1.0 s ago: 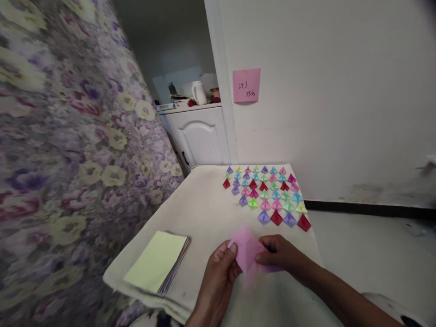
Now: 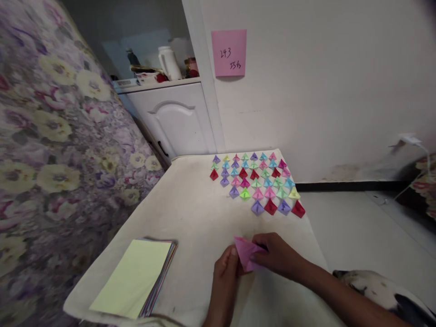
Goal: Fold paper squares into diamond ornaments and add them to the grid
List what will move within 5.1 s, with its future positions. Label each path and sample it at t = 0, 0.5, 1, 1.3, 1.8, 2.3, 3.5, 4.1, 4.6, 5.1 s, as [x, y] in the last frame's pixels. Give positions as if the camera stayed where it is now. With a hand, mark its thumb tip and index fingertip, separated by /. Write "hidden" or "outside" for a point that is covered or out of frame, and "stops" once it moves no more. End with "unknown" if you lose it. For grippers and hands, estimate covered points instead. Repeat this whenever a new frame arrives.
pink paper square: [247, 253] [246, 251] [247, 252] [248, 258] [248, 258] [244, 253] [241, 251] [235, 251] [239, 250] [239, 256]
left hand: [239, 249]/[249, 253] [245, 249]/[253, 246] [245, 250]/[255, 250] [239, 247]/[246, 251] [251, 257]/[256, 258] [249, 257]/[252, 256] stops
right hand: [256, 256]/[263, 257] [256, 254]/[255, 249] [253, 249]/[253, 249] [254, 254]/[256, 254] [253, 254]/[255, 256] [256, 254]/[250, 245] [255, 253]/[251, 253] [254, 254]/[245, 253] [258, 253]/[246, 256] [258, 246]/[248, 252]

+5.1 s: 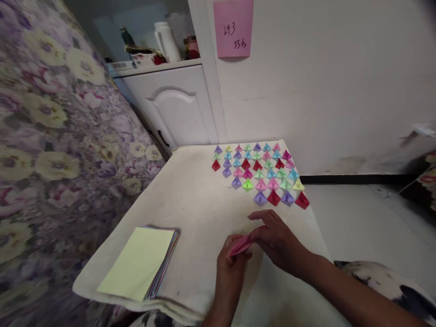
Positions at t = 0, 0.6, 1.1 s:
pink paper square: [241, 244] [253, 233] [248, 246]
left hand: [249, 245]/[252, 240] [249, 245]/[259, 248] [244, 241]/[257, 252]
right hand: [261, 235]/[250, 241] [260, 238]/[253, 244] [254, 239]/[257, 249]

